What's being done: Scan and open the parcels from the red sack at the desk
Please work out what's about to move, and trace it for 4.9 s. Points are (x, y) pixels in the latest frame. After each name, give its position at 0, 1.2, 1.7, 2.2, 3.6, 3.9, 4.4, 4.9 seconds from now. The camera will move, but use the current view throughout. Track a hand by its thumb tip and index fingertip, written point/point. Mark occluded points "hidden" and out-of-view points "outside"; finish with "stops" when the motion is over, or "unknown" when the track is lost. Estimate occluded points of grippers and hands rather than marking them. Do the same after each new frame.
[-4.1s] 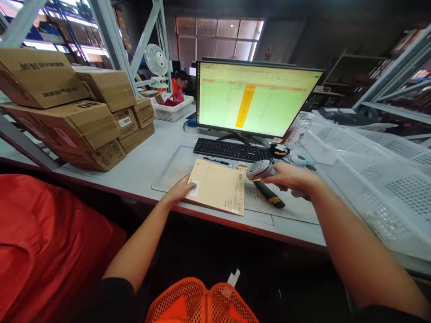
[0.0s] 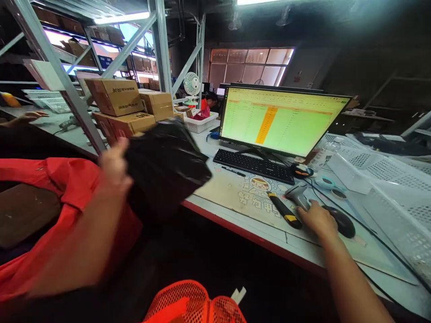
grey barcode scanner: hidden (260, 176) hidden hidden (306, 204) (306, 204) (306, 204) hidden
black plastic mailer: hidden (226, 196) (223, 199) (203, 172) (208, 176) (215, 177) (234, 192) (234, 184)
flat beige pack with rounded corners: hidden hidden hidden hidden (202, 154) (205, 155) (227, 164) (243, 163)
black and yellow utility knife: (285, 211) (285, 211) (285, 211) (285, 211) (209, 165) (252, 205) (262, 208) (282, 213)

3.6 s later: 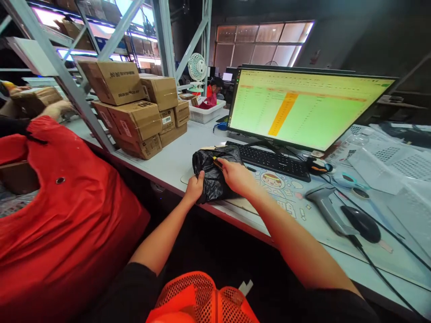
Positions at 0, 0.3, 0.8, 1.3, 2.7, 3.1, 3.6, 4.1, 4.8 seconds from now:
grey barcode scanner: (329, 206) (329, 206) (329, 206) hidden hidden hidden (325, 199) (290, 210) (293, 216)
black plastic mailer: (217, 172) (224, 173) (246, 190) (248, 185) (207, 157) (188, 155) stops
flat beige pack with rounded corners: (210, 148) (213, 149) (237, 159) (259, 161) (298, 200) (272, 193) (242, 160) (246, 161) (238, 158)
black and yellow utility knife: (219, 161) (265, 205) (281, 212) (317, 229) (317, 229) (317, 229) (317, 229) hidden hidden
left hand: (204, 170)/(206, 181) (205, 171)/(206, 183) (224, 181)/(223, 187) (220, 177)/(225, 175) (179, 167)/(182, 163) (201, 159)/(197, 154) (225, 169)/(215, 166) (229, 175)/(221, 172) (223, 172)/(214, 171)
right hand: (224, 169)/(218, 160) (272, 208)/(261, 199) (281, 190)/(283, 180) (264, 173)/(278, 176) (342, 196)/(328, 199) (307, 194)/(295, 196) (317, 199)/(331, 198) (301, 219)/(300, 221) (302, 227)/(298, 225)

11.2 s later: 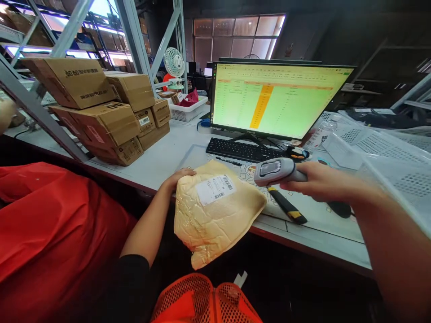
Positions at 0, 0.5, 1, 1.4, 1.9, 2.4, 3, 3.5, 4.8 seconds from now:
grey barcode scanner: (277, 171) (280, 172) (313, 191) stops
black and yellow utility knife: (287, 205) (287, 205) (287, 205) (287, 205) (287, 205) (287, 205) (287, 205) (282, 196) (259, 186)
yellow plastic mailer with black lettering: (215, 211) (213, 214) (207, 213) (203, 212) (211, 212) (213, 213) (214, 212) (215, 136) (221, 193)
right hand: (281, 187)/(286, 185) (280, 183)/(281, 182) (311, 199)/(324, 193) (400, 229)/(405, 225) (267, 164)/(269, 165) (259, 158)/(264, 158) (262, 158)/(265, 159) (285, 199)/(283, 192) (261, 189)/(259, 180)

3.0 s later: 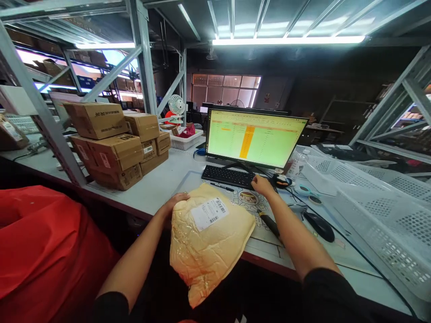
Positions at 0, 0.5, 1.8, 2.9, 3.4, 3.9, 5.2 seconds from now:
black and yellow utility knife: (270, 224) (271, 219) (249, 209) (268, 224) stops
yellow plastic mailer with black lettering: (209, 237) (211, 165) (215, 217) (202, 223) (204, 223) (200, 220) (199, 218)
left hand: (193, 196)/(192, 200) (200, 189)/(202, 188) (203, 209)/(201, 213) (206, 205)/(208, 202) (219, 213)/(216, 214) (213, 195)/(214, 199) (205, 165)/(202, 172)
right hand: (251, 184)/(253, 185) (274, 222)/(272, 217) (251, 212)/(249, 204) (218, 232)/(214, 220) (219, 233)/(217, 224) (213, 219)/(215, 212) (199, 260)/(208, 276)

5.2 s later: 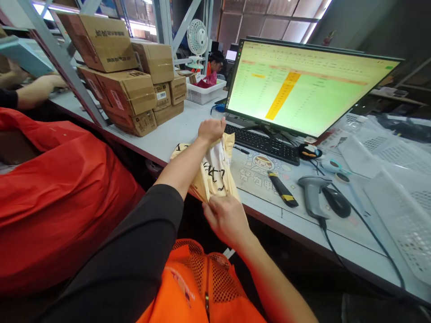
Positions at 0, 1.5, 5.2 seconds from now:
yellow plastic mailer with black lettering: (210, 170) (199, 201) (218, 172)
left hand: (225, 118)/(219, 128) (238, 277)/(239, 257) (248, 60)/(254, 9)
right hand: (206, 203)/(212, 216) (240, 201)/(220, 186) unknown

